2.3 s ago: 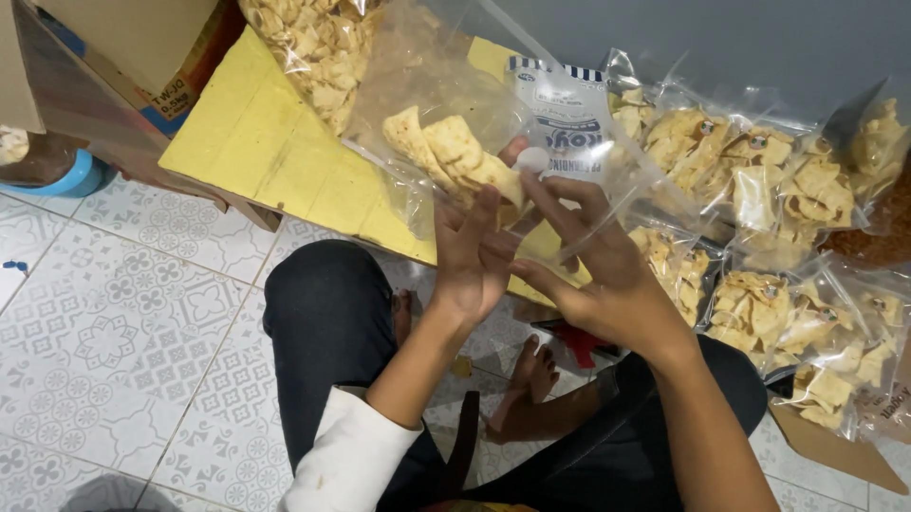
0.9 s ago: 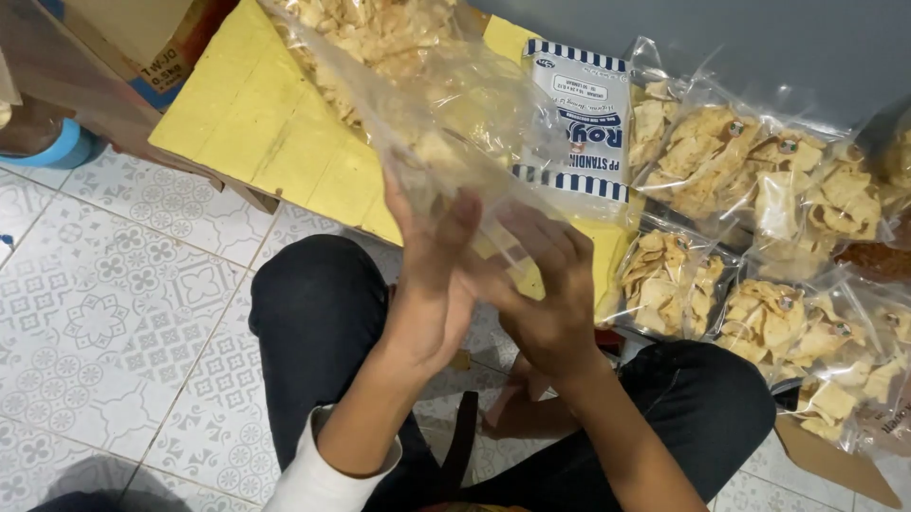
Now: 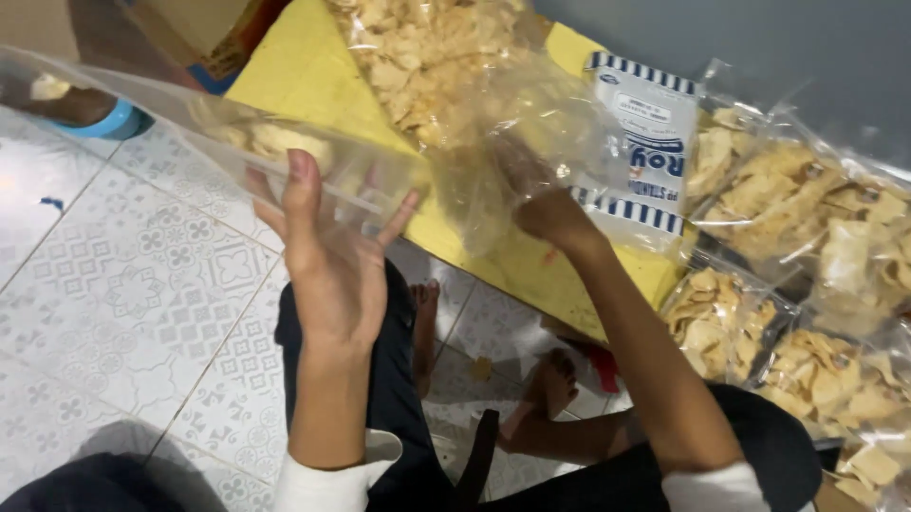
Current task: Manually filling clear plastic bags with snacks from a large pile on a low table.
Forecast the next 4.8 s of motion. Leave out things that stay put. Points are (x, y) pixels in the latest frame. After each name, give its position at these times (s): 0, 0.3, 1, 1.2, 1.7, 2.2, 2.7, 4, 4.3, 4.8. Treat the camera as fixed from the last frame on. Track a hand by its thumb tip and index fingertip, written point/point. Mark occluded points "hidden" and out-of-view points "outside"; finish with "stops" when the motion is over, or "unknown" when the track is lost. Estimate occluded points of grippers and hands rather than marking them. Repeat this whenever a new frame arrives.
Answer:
clear zip pouch: (249, 139) (266, 130) (320, 130) (337, 144) (413, 156) (581, 175) (638, 194) (619, 186) (614, 184) (708, 209)
long seasoned chip: hidden hidden hidden hidden (573, 208) (703, 275) (698, 298) (712, 277) (693, 244) (706, 219)
left hand: (302, 172)/(238, 164) (333, 163)/(262, 162) (378, 166)/(301, 144) (385, 157)/(304, 152) (455, 191)/(371, 144) (669, 245)/(508, 152) (747, 275)/(551, 180) (627, 223)/(568, 175) (541, 197)/(571, 145) (604, 243)/(635, 228)
right hand: (525, 207)/(497, 147) (491, 55)/(452, 11) (511, 61)/(486, 4) (520, 57)/(487, 43) (598, 247)/(602, 233) (757, 328)/(770, 310) (719, 335)/(754, 317) (742, 317)/(757, 292) (739, 306)/(758, 289) (787, 317)/(780, 279)

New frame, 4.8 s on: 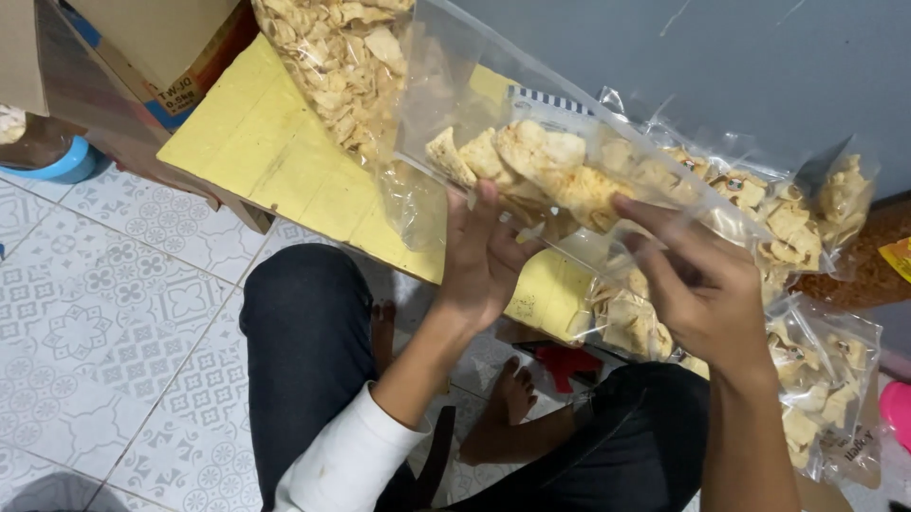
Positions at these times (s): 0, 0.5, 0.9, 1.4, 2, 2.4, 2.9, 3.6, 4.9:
clear zip pouch: (555, 156) (561, 157) (562, 151) (554, 151) (554, 157) (498, 146) (185, 136) (102, 188) (478, 169)
long seasoned chip: (567, 174) (554, 168) (526, 154) (522, 155) (529, 150) (459, 143) (126, 133) (46, 158) (443, 159)
left hand: (482, 186)/(513, 183) (477, 191)/(481, 144) (464, 190)/(508, 203) (443, 190)/(489, 199) (472, 194)/(478, 161) (460, 188)/(440, 123) (168, 188)/(214, 134) (44, 216)/(92, 152) (439, 194)/(473, 220)
right hand: (634, 242)/(624, 212) (653, 263)/(620, 199) (636, 256)/(622, 165) (622, 263)/(611, 184) (613, 264)/(614, 183) (598, 265)/(530, 208) (411, 262)/(323, 236) (430, 124)/(424, 106) (651, 338)/(667, 328)

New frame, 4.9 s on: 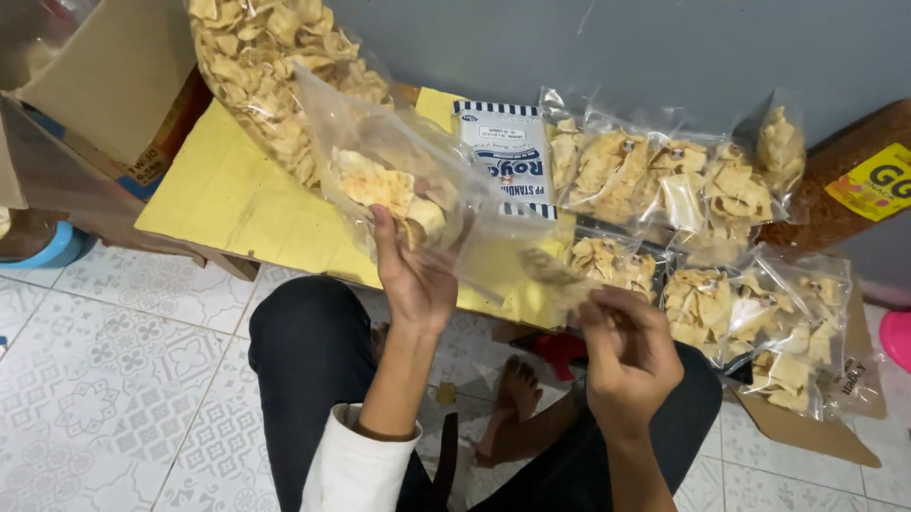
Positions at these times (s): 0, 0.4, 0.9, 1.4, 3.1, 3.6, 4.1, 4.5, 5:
clear zip pouch: (406, 185) (380, 182) (403, 186) (409, 178) (462, 187) (449, 182) (442, 184) stops
long seasoned chip: (373, 182) (346, 184) (376, 193) (362, 183) (402, 183) (393, 176) (380, 171) (385, 172) (395, 173)
pale rectangular chip: (559, 279) (540, 272) (468, 218) (421, 186) (448, 181) (431, 151) (419, 137) (428, 149) (423, 127)
left hand: (375, 213)/(411, 231) (350, 213)/(394, 199) (399, 227)/(380, 214) (395, 223)/(368, 199) (427, 233)/(391, 221) (423, 231)/(396, 206) (431, 230)/(410, 185) (429, 235)/(420, 187) (442, 235)/(434, 184)
right hand: (587, 307)/(598, 295) (568, 305)/(578, 292) (511, 253)/(510, 233) (497, 261)/(472, 202) (512, 218)/(478, 212) (486, 238)/(469, 182) (490, 272)/(434, 198) (469, 254)/(435, 203) (468, 266)/(438, 186)

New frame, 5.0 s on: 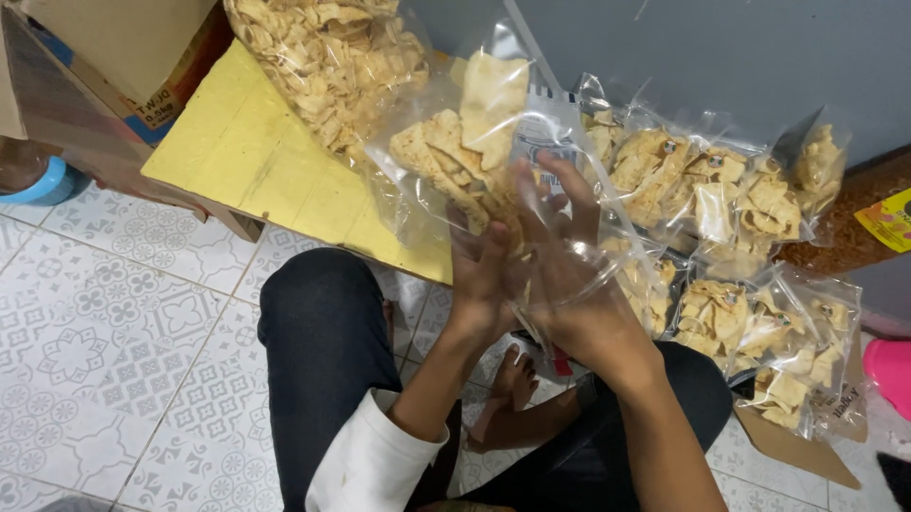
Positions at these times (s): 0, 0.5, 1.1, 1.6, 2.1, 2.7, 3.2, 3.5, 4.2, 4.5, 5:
clear zip pouch: (501, 171) (282, 140) (180, 189) (212, 191) (225, 175) (374, 137) (392, 135) (370, 127) (377, 132) (391, 140) (387, 139)
pale rectangular chip: (492, 102) (215, 95) (96, 114) (124, 114) (146, 109) (327, 94) (359, 89) (334, 84) (344, 85) (363, 100) (318, 103)
folded yellow chip: hidden hidden hidden hidden hidden (479, 229) (532, 246) (513, 240) (480, 185) (462, 169) (418, 151)
left hand: (502, 225)/(488, 166) (242, 204)/(286, 160) (132, 223)/(174, 157) (149, 221)/(187, 165) (169, 205)/(206, 151) (322, 170)/(364, 142) (365, 183)/(407, 146) (355, 181)/(397, 140) (370, 197)/(359, 147) (389, 205)/(347, 163) (411, 210)/(375, 156)
right hand: (519, 260)/(516, 171) (535, 254)/(514, 242) (434, 178)/(433, 157) (370, 113)/(378, 40) (413, 129)/(406, 105) (516, 222)/(516, 209) (559, 272)/(570, 257) (580, 241)/(536, 255) (514, 202)/(512, 196) (503, 193)/(514, 180) (490, 216)/(471, 160)

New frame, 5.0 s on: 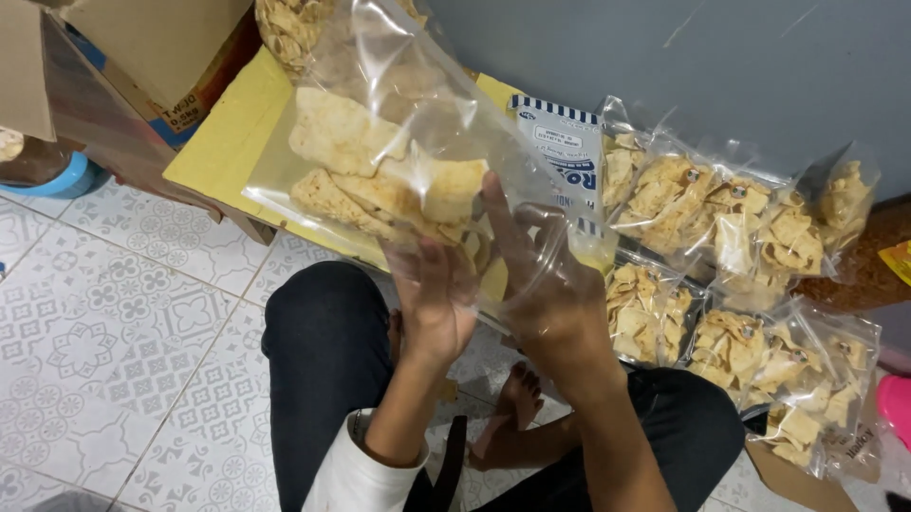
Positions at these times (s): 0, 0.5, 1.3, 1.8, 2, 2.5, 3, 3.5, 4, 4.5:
clear zip pouch: (413, 171) (411, 180) (159, 225) (193, 199) (207, 201) (242, 191) (250, 193) (254, 176) (385, 166) (399, 173)
pale rectangular chip: (346, 132) (336, 134) (55, 163) (89, 143) (103, 142) (144, 136) (154, 136) (163, 123) (334, 123) (347, 145)
folded yellow chip: (444, 186) (428, 184) (129, 207) (161, 193) (177, 194) (215, 187) (222, 188) (230, 171) (411, 181) (440, 191)
broad tapered chip: hidden hidden hidden hidden hidden hidden hidden hidden (628, 249) (564, 237)
left hand: (433, 243)/(399, 185) (415, 240)/(399, 181) (124, 298)/(167, 206) (150, 255)/(191, 193) (160, 253)/(213, 180) (198, 239)/(224, 177) (206, 236)/(236, 171) (218, 223)/(251, 154) (384, 219)/(397, 211) (422, 240)/(382, 201)
right hand: (511, 251)/(499, 201) (483, 248)/(482, 206) (483, 238)/(471, 224) (472, 139)/(433, 66) (443, 101)/(410, 53) (466, 68)/(436, 64) (490, 145)/(463, 68) (458, 169)/(447, 137) (631, 277)/(653, 268) (575, 285)/(601, 276)

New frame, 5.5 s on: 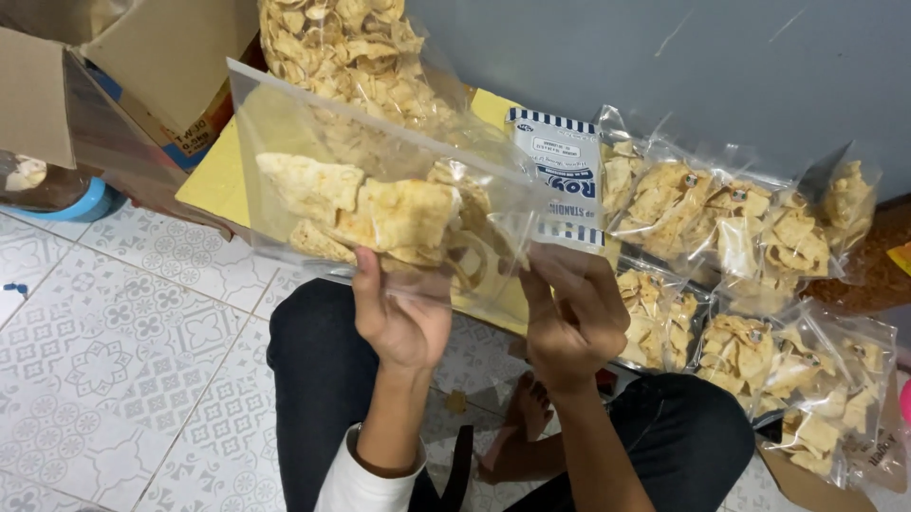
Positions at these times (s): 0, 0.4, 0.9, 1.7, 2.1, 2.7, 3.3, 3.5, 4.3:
clear zip pouch: (384, 199) (388, 211) (401, 216) (424, 201) (423, 199) (388, 198) (660, 226) (643, 271) (604, 260)
pale rectangular chip: (310, 185) (294, 215) (303, 225) (343, 195) (344, 196) hidden hidden hidden hidden
folded yellow chip: (410, 216) (399, 232) (405, 230) (438, 208) (443, 202) (350, 195) hidden hidden hidden
broad tapered chip: (481, 213) (466, 207) (474, 197) (476, 180) (473, 175) (392, 179) hidden hidden hidden
left hand: (371, 258)/(391, 210) (365, 273)/(394, 211) (376, 279)/(423, 212) (395, 253)/(424, 200) (402, 249)/(428, 199) (326, 229)/(357, 194) (462, 231)/(432, 178) (584, 261)/(585, 206) (554, 250)/(563, 238)
right hand: (522, 254)/(533, 255) (503, 239)/(511, 237) (521, 274)/(558, 223) (531, 297)/(532, 217) (555, 319)/(532, 212) (506, 318)/(495, 264) (785, 216)/(763, 224) (718, 239)/(717, 241) (645, 265)/(652, 261)

